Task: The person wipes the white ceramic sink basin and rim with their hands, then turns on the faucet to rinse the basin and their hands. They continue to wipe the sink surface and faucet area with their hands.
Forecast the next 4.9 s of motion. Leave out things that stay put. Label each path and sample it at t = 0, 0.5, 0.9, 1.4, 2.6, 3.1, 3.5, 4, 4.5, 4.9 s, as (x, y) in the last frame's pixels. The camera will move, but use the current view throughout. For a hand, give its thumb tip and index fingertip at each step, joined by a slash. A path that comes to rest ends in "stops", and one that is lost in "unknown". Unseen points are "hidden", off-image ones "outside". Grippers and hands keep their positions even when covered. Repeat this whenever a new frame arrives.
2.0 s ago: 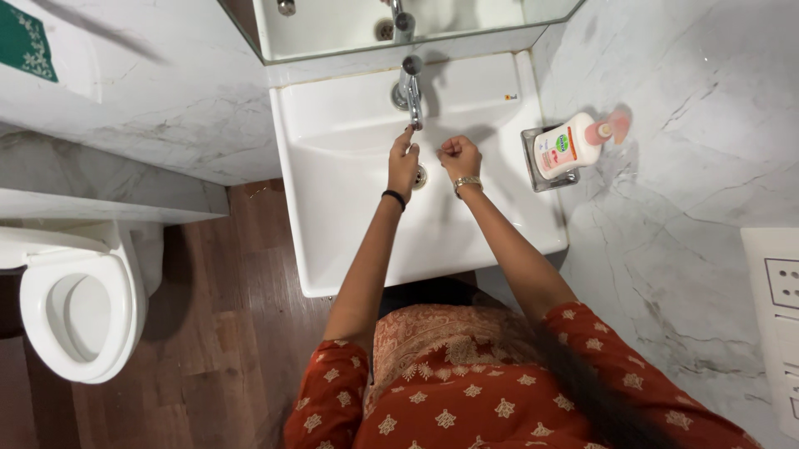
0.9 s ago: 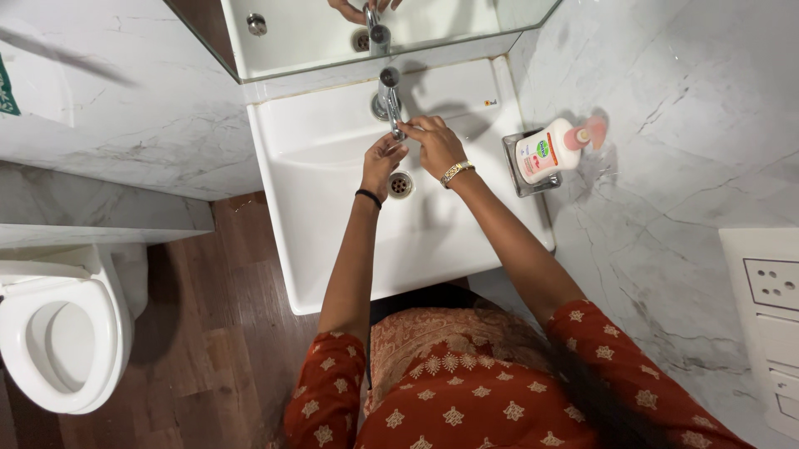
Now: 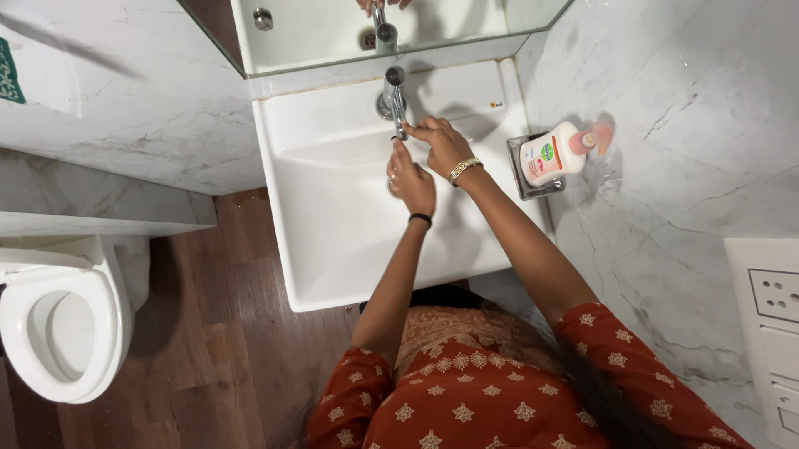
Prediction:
left hand: (417, 165)/(395, 136) (398, 133)/(409, 138) (396, 123)/(398, 143) (392, 131)/(412, 138) (402, 123)/(411, 124) (388, 124)/(401, 127) (393, 126)/(404, 136) (388, 126)/(411, 128) stops
right hand: (437, 146)/(402, 127) (424, 148)/(404, 124) (437, 147)/(401, 123) (428, 150)/(402, 127) (428, 148)/(401, 129) (405, 140)/(396, 133) (433, 150)/(401, 123) (422, 149)/(400, 127) (425, 147)/(399, 126) (430, 149)/(402, 129)

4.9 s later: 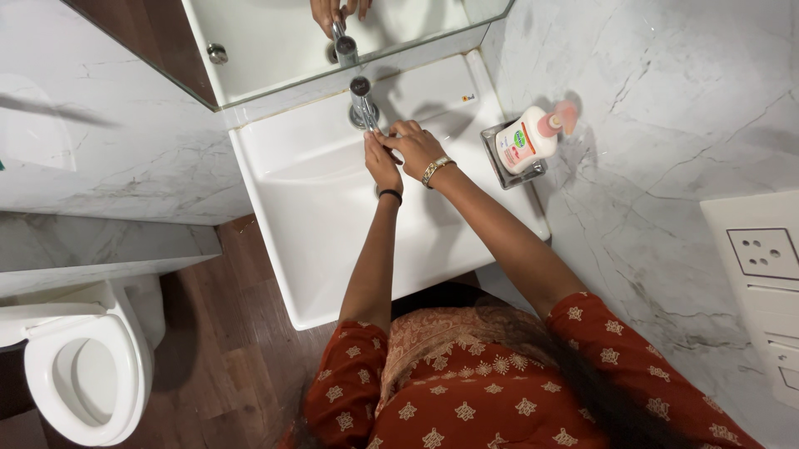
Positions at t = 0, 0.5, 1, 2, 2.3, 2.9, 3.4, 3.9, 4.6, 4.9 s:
left hand: (368, 135)/(388, 136) (367, 147)/(381, 133) (373, 142)/(379, 149) (374, 128)/(387, 132) (368, 132)/(387, 142) (380, 130)/(375, 146) (368, 127)/(381, 139) (371, 132)/(384, 139) (351, 139)/(378, 137) (331, 142)/(367, 137)
right hand: (409, 156)/(378, 140) (396, 166)/(375, 135) (391, 154)/(373, 135) (395, 156)/(376, 136) (388, 150)/(374, 136) (388, 154)/(380, 137) (404, 157)/(375, 131) (394, 152)/(377, 131) (411, 159)/(373, 138) (415, 159)/(374, 139)

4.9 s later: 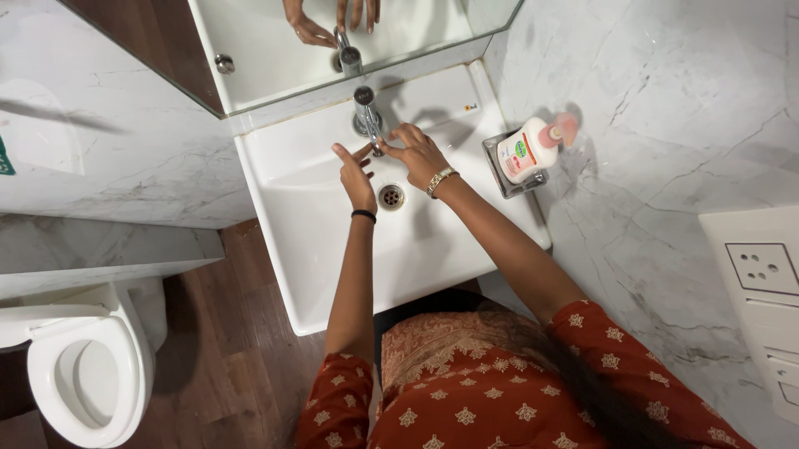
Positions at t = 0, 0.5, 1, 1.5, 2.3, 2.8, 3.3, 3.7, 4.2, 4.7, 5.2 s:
left hand: (336, 149)/(371, 144) (364, 171)/(368, 154) (371, 165)/(375, 142) (375, 158)/(376, 137) (384, 136)/(379, 119) (377, 136)/(375, 122) (350, 125)/(353, 122) (360, 131)/(354, 122) (341, 118)/(352, 108) (341, 118)/(351, 107) (344, 126)/(349, 116)

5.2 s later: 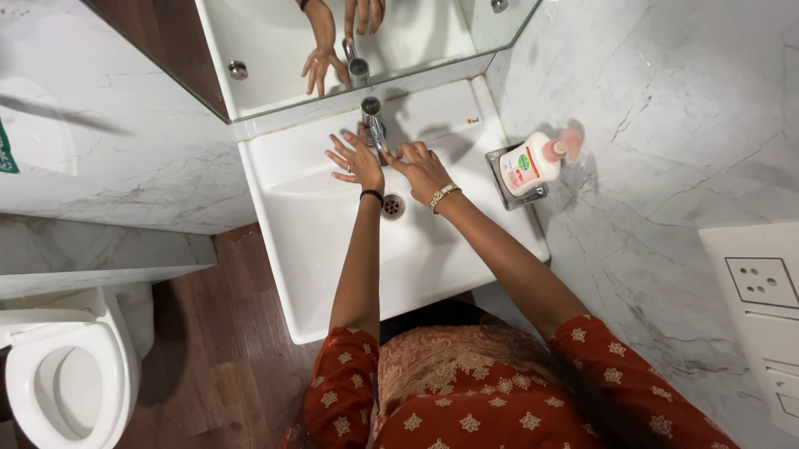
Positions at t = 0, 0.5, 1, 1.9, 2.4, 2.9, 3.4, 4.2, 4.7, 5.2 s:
left hand: (351, 135)/(355, 125) (352, 135)/(360, 121) (355, 138)/(357, 120) (372, 169)/(374, 149) (377, 171)/(378, 151) (401, 154)/(367, 114) (393, 143)/(356, 98) (421, 100)/(378, 100) (432, 116)/(382, 97) (423, 104)/(377, 92)
right hand: (421, 179)/(383, 153) (422, 178)/(384, 153) (420, 181)/(384, 155) (420, 180)/(384, 154) (418, 181)/(387, 149) (412, 189)/(394, 161) (389, 182)/(372, 145) (371, 206)/(378, 160) (376, 215)/(376, 172) (374, 203)/(380, 201)

